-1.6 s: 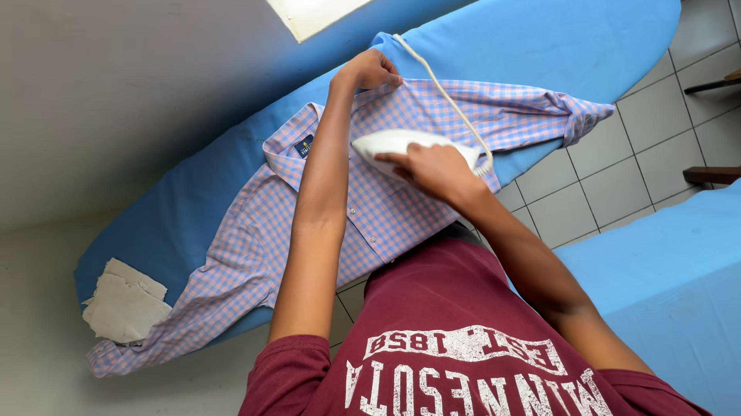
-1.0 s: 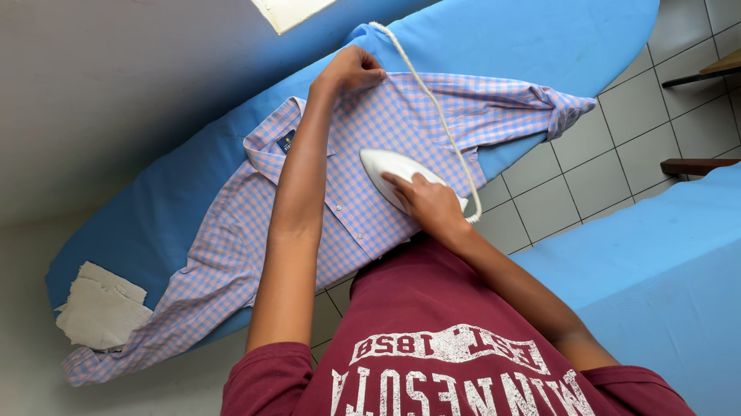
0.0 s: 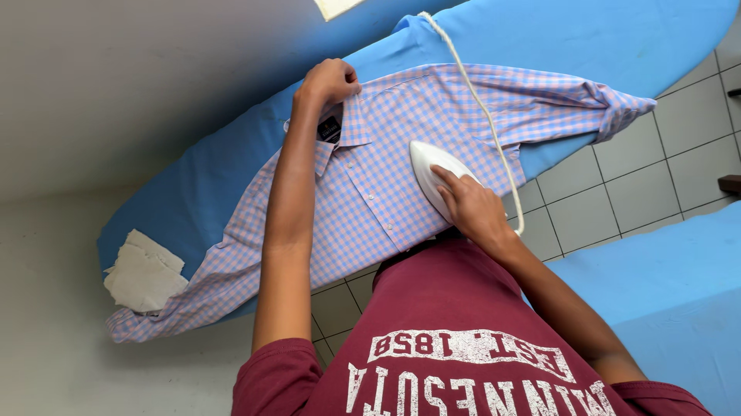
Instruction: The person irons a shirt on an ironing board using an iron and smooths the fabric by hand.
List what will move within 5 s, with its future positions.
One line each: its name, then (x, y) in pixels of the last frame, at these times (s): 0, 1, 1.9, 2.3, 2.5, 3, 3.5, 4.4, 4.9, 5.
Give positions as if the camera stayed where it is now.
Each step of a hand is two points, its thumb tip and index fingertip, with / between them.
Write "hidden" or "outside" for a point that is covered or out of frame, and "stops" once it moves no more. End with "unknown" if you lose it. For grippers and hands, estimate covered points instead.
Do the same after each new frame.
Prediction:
white clothes iron: (443, 180) (386, 129) (416, 127) (361, 257) (346, 298) (318, 290) (323, 286) (289, 259) (303, 212) (298, 215)
left hand: (355, 91)/(352, 88) (348, 92)/(335, 84) (386, 202)/(357, 177) (298, 272)/(269, 258) (280, 286)/(254, 275) (276, 302)/(252, 297) (287, 307)/(259, 302) (247, 173)/(237, 152) (267, 121)/(268, 113) (268, 117)/(267, 113)
right hand: (439, 189)/(434, 166) (379, 121)/(372, 101) (407, 99)/(405, 73) (356, 254)/(336, 233) (342, 300)/(322, 285) (304, 300)/(286, 288) (309, 289)/(292, 274) (287, 264)/(275, 242) (300, 203)/(304, 180) (292, 205)/(294, 181)

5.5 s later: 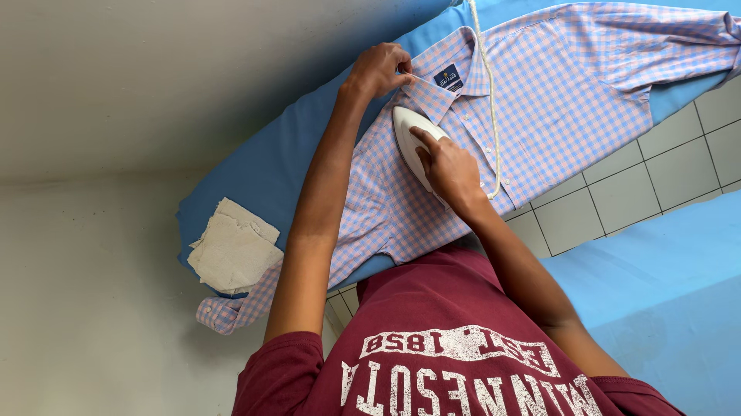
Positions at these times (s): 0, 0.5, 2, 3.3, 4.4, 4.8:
white clothes iron: (425, 149) (423, 141) (393, 175) (410, 145) (400, 130) (384, 168)
left hand: (413, 82)/(406, 73) (412, 79)/(406, 67) (346, 157)/(342, 168) (345, 149)/(338, 152) (372, 86)/(366, 94) (336, 169)/(333, 175)
right hand: (420, 151)/(414, 129) (418, 142)/(414, 117) (383, 181)/(371, 160) (404, 132)/(403, 107) (395, 120)/(390, 96) (376, 170)/(366, 146)

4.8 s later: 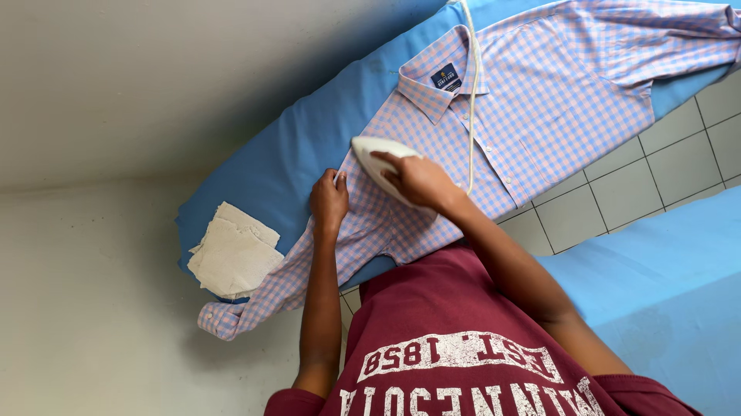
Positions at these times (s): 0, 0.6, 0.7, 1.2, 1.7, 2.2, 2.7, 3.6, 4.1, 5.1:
white clothes iron: (393, 169) (456, 159) (455, 154) (471, 177) (411, 200) (441, 237) (438, 256) (488, 190) (430, 143) (444, 116)
left hand: (343, 171)/(340, 177) (341, 173)/(338, 179) (341, 173)/(338, 180) (345, 174)/(341, 180) (345, 173)/(340, 181) (345, 169)/(340, 180) (343, 159)/(336, 169) (434, 207)/(412, 182) (436, 211)/(411, 182) (445, 195)/(420, 171)
right hand: (385, 171)/(374, 148) (452, 150)/(456, 127) (452, 144)/(458, 120) (471, 169)/(474, 145) (405, 204)/(396, 180) (427, 259)/(412, 241) (426, 283)/(406, 264) (485, 180)/(483, 158) (423, 138)/(413, 117) (439, 124)/(418, 106)

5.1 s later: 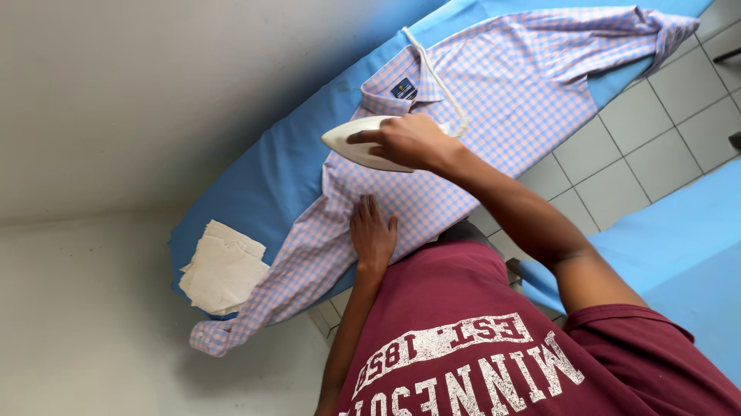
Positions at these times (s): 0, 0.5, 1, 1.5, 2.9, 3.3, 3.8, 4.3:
white clothes iron: (376, 143) (502, 116) (504, 101) (470, 52) outside outside outside outside
left hand: (397, 214)/(371, 193) (420, 172)/(389, 154) (444, 60)/(429, 73) (428, 47)/(429, 60) (529, 116)/(496, 100) (536, 133)/(530, 130) (507, 181)/(521, 202) (461, 244)/(467, 241)
right hand: (372, 151)/(352, 136) (492, 113)/(481, 95) (495, 96)/(483, 80) (466, 43)/(458, 28) outside outside outside outside

